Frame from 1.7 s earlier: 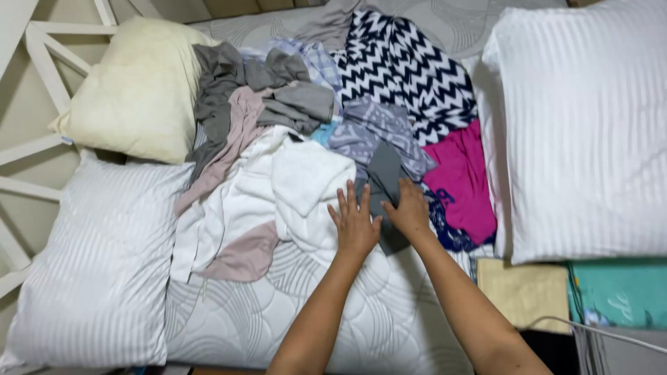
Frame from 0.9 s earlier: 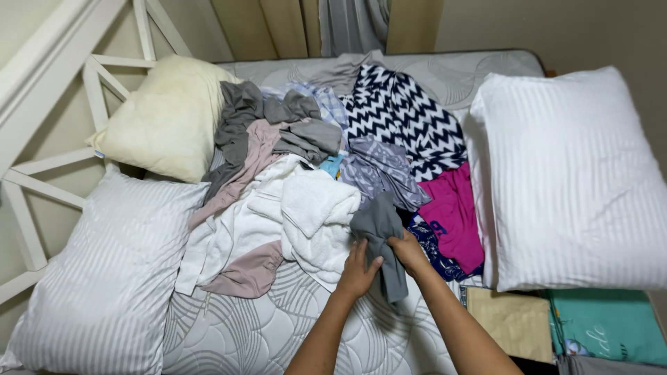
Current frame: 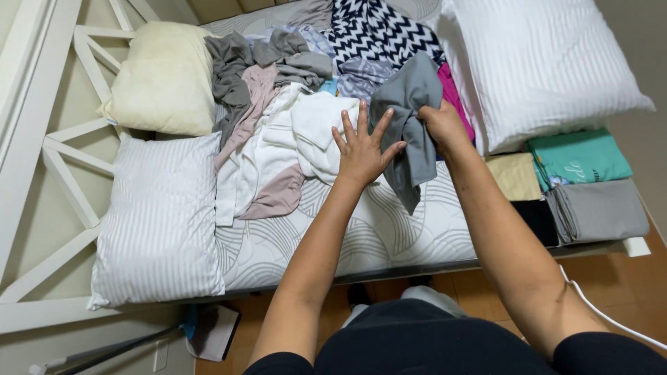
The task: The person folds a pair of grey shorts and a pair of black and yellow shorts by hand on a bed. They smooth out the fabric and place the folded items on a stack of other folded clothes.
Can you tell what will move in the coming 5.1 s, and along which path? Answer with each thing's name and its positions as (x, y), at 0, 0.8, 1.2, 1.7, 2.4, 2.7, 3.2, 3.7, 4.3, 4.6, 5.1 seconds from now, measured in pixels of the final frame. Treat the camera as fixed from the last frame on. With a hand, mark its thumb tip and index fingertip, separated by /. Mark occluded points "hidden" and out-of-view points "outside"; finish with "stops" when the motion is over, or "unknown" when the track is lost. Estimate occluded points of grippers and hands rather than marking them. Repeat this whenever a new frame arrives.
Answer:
grey shorts: (409, 123) (410, 121) (397, 122) (392, 129) (387, 157) (392, 174) (383, 186) (370, 184) (396, 169) (391, 169) (388, 172)
left hand: (403, 148)/(390, 112) (411, 158)/(399, 121) (419, 189)/(394, 128) (388, 167)/(386, 130) (366, 153)/(369, 141) (366, 143)/(369, 134) (376, 142)/(367, 146) (362, 154)/(360, 150) (371, 143)/(363, 142) (361, 145)/(357, 139) (363, 146)/(359, 141)
right hand: (419, 113)/(413, 104) (421, 102)/(410, 104) (408, 99)/(393, 102) (405, 100)/(387, 105) (406, 133)/(404, 117) (399, 133)/(401, 127) (395, 153)/(390, 123) (407, 144)/(397, 136) (430, 124)/(429, 118) (439, 119)/(434, 114) (451, 126)/(444, 118)

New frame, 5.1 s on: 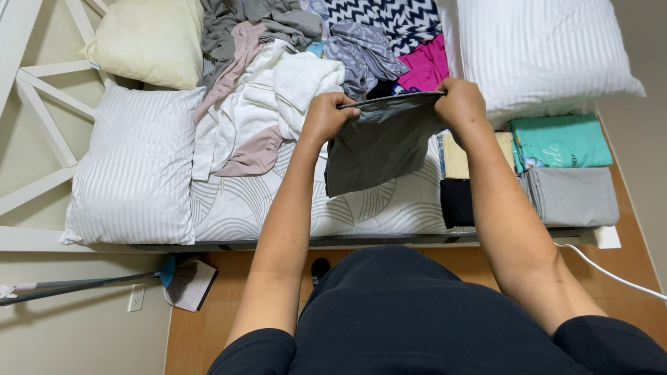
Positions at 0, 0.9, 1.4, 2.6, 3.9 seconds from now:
grey shorts: (381, 141) (370, 155) (367, 157) (370, 158) (367, 149)
left hand: (357, 113)/(354, 108) (374, 113)/(366, 113) (380, 115)/(373, 113) (384, 113)/(379, 113) (381, 95)/(373, 102)
right hand: (446, 97)/(440, 88) (376, 113)/(376, 97) (378, 114)/(383, 105) (389, 112)/(390, 100) (389, 94)/(394, 87)

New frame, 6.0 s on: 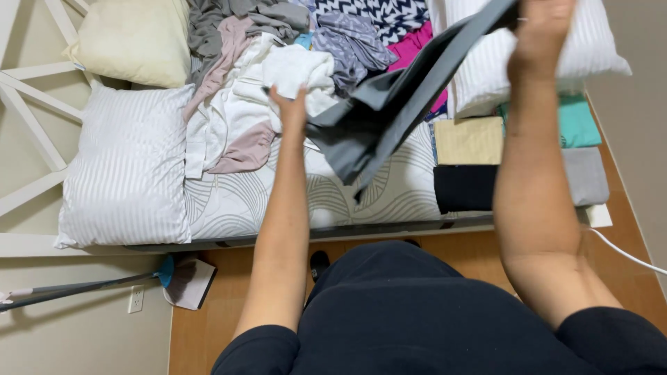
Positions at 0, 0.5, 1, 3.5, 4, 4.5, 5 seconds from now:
grey shorts: (401, 104) (434, 101) (374, 80) (403, 65) (403, 103) (383, 68) (375, 86)
left hand: (300, 87)/(270, 85) (412, 104)/(411, 91) (303, 15)/(305, 6) outside (387, 53)/(391, 30) outside outside

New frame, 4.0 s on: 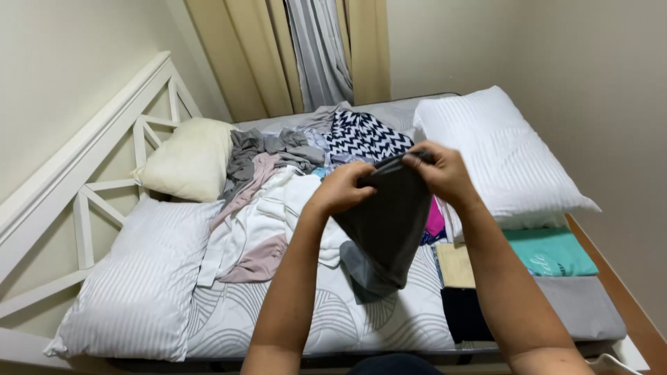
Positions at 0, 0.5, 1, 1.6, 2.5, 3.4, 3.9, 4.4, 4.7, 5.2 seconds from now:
grey shorts: (386, 224) (367, 201) (361, 212) (370, 209) (380, 207) (395, 209) (399, 130) (420, 116) (421, 152) (414, 178)
left hand: (371, 190)/(373, 176) (321, 159)/(322, 149) (306, 154)/(308, 150) (306, 157)/(313, 151) (307, 153)/(304, 135) (340, 161)/(341, 163) (330, 66)/(323, 58) (350, 87)/(342, 64) (342, 97)/(334, 84) (350, 114)/(346, 98)
right hand: (405, 163)/(406, 161) (427, 147)/(425, 137) (424, 163)/(423, 140) (429, 166)/(445, 158) (444, 147)/(441, 135) (430, 153)/(424, 158) (459, 51)/(475, 24) (476, 54)/(480, 44) (473, 66)/(482, 56) (462, 93)/(464, 81)

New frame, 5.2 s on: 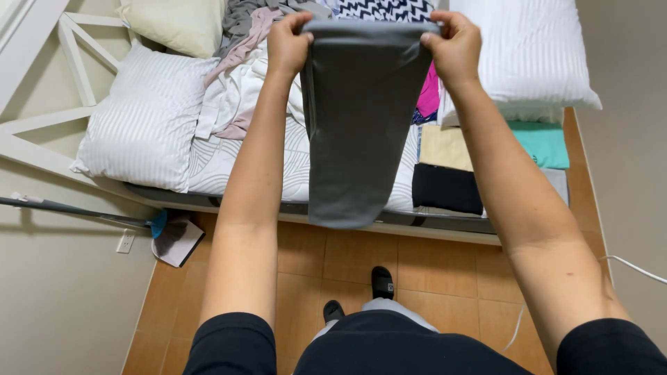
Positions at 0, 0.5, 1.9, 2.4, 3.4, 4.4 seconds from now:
grey shorts: (361, 120) (349, 119) (344, 175) (342, 177) (341, 180) (337, 167)
left hand: (312, 40)/(310, 20) (291, 134)/(296, 126) (323, 208)/(320, 209) (321, 216)/(315, 212) (324, 217)/(320, 220) (320, 177)/(313, 178)
right hand: (423, 39)/(428, 26) (405, 131)/(407, 130) (371, 196)/(371, 196) (372, 205)/(375, 209) (374, 213)/(375, 218) (359, 180)/(364, 177)

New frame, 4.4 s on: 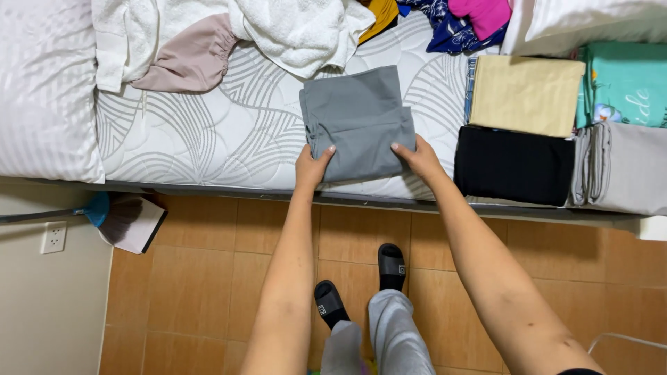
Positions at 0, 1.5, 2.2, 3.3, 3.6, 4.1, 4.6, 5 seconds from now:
grey shorts: (356, 125) (349, 144) (346, 144) (371, 162) (417, 181) (486, 158) (490, 122) (483, 123)
left hand: (330, 147)/(319, 145) (329, 126)/(315, 117) (337, 134)/(325, 113) (328, 168)/(330, 169) (362, 186)/(364, 178) (439, 137)/(425, 131) (444, 100)/(420, 102) (438, 107)/(408, 106)
right hand: (395, 145)/(401, 136) (372, 127)/(381, 111) (349, 140)/(355, 116) (418, 165)/(420, 154) (469, 190)/(468, 176) (541, 180)/(540, 164) (549, 130)/(552, 134) (542, 131)/(545, 134)

